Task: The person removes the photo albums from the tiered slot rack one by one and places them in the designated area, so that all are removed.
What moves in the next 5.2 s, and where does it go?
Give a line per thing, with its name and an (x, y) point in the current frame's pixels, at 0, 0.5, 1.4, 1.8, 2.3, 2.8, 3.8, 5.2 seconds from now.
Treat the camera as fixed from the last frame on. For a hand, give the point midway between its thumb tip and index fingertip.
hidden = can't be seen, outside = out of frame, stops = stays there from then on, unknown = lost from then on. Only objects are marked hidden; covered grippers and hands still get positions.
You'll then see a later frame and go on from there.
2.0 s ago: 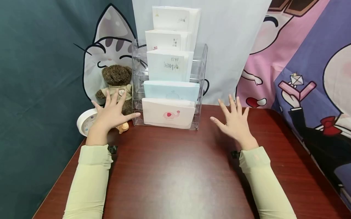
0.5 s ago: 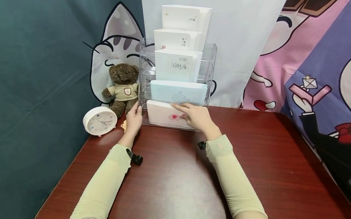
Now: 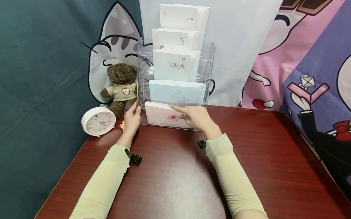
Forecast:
pink photo album with elephant drawing: (170, 116) (170, 116) (169, 111) (174, 100) (190, 95) (210, 96) (233, 100) (226, 120)
right hand: (174, 112) (174, 112) (181, 108) (190, 100) (210, 98) (231, 101) (249, 103) (239, 119)

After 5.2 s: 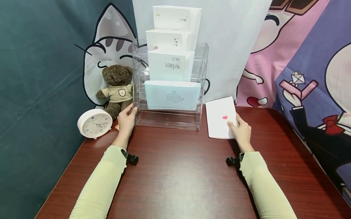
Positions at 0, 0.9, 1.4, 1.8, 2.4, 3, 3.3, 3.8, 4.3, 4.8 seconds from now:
pink photo album with elephant drawing: (222, 118) (219, 122) (217, 122) (217, 122) (216, 123) (216, 123) (209, 130) stops
right hand: (234, 117) (228, 123) (227, 123) (227, 124) (227, 125) (229, 123) (220, 112) (211, 103) (188, 92) (169, 89)

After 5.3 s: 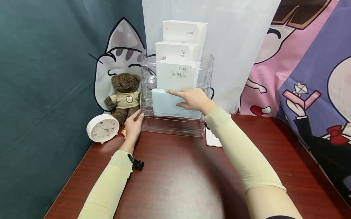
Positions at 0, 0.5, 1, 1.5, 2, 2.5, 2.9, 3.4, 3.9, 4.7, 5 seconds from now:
light blue photo album with whale drawing: (178, 103) (178, 104) (177, 105) (175, 104) (173, 102) (173, 100) (173, 101) (182, 102) (204, 97) (238, 102) (249, 107)
right hand: (171, 98) (170, 100) (170, 101) (170, 101) (174, 98) (181, 103) (185, 104) (195, 104) (216, 101) (251, 102) (262, 105)

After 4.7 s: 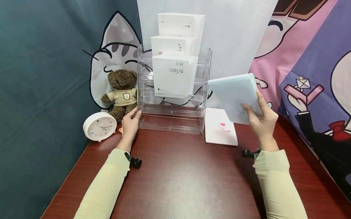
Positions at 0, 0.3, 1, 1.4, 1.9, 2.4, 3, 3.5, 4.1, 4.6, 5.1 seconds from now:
light blue photo album with whale drawing: (237, 98) hidden (257, 125) (258, 128) (255, 129) (252, 130) (252, 130) (251, 130) (251, 130) (251, 130) (242, 138)
right hand: (250, 98) (262, 102) (270, 118) (268, 122) (265, 123) (260, 125) (259, 126) (260, 127) (260, 128) (260, 128) (252, 112)

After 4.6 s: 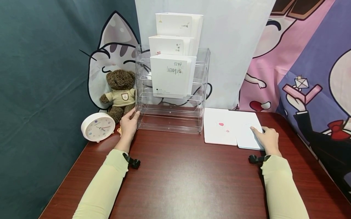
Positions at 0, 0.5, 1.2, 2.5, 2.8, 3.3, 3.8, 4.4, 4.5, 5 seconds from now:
white photo album with black Chinese title: (172, 77) (172, 77) (172, 77) (172, 77) (171, 79) (171, 82) (171, 85) (167, 82) (167, 82) (170, 86)
right hand: (259, 128) (251, 111) (200, 81) (164, 67) (162, 72) (163, 77) (164, 80) (168, 84) (168, 84) (175, 87)

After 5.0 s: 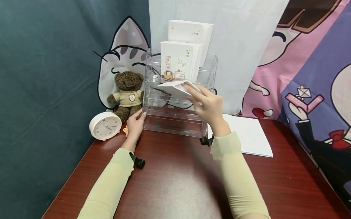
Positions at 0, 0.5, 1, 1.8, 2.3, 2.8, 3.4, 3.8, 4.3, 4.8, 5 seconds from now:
white photo album with black Chinese title: (179, 89) (179, 99) (180, 106) (173, 128) (172, 131) (167, 136) (159, 142) (158, 144) (165, 144) (156, 150) (156, 152)
right hand: (185, 91) (190, 101) (192, 105) (180, 118) (179, 120) (175, 122) (169, 125) (169, 126) (174, 127) (165, 133) (165, 137)

